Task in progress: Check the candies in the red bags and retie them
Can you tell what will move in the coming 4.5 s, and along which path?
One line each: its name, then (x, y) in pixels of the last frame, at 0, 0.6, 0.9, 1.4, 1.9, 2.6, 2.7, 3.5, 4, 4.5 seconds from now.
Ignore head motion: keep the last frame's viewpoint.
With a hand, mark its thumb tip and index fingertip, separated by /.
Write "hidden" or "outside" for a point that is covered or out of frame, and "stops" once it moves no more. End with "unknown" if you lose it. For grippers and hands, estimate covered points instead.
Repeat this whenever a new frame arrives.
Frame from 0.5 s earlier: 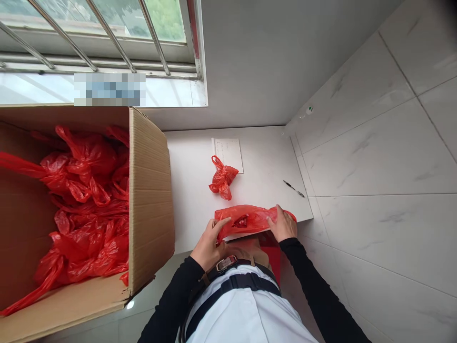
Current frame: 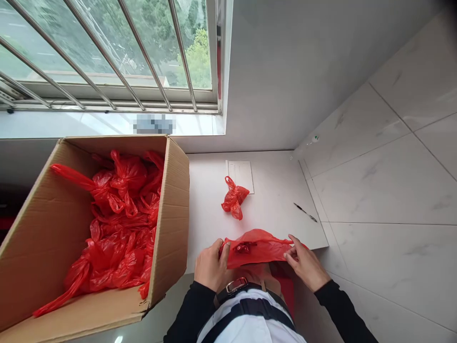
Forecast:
red plastic candy bag: (255, 249) (240, 248) (232, 252) (220, 256) (227, 265) (225, 253) (223, 253) (223, 253) (230, 235) (234, 241)
left hand: (227, 245)/(226, 255) (224, 248)/(223, 253) (224, 248)/(229, 263) (230, 258)/(240, 250) (239, 288)/(244, 280) (219, 248)/(234, 256) (223, 253)/(235, 256) (218, 264)/(224, 246) (214, 253)/(215, 251) (220, 254)/(221, 254)
right hand: (286, 252)/(285, 236) (263, 262)/(257, 245) (248, 262)/(242, 263) (235, 273)/(228, 272) (231, 266)/(230, 271) (247, 261)/(240, 261) (247, 264)/(240, 260) (233, 253)/(228, 254) (255, 230)/(255, 232) (248, 208)/(245, 198)

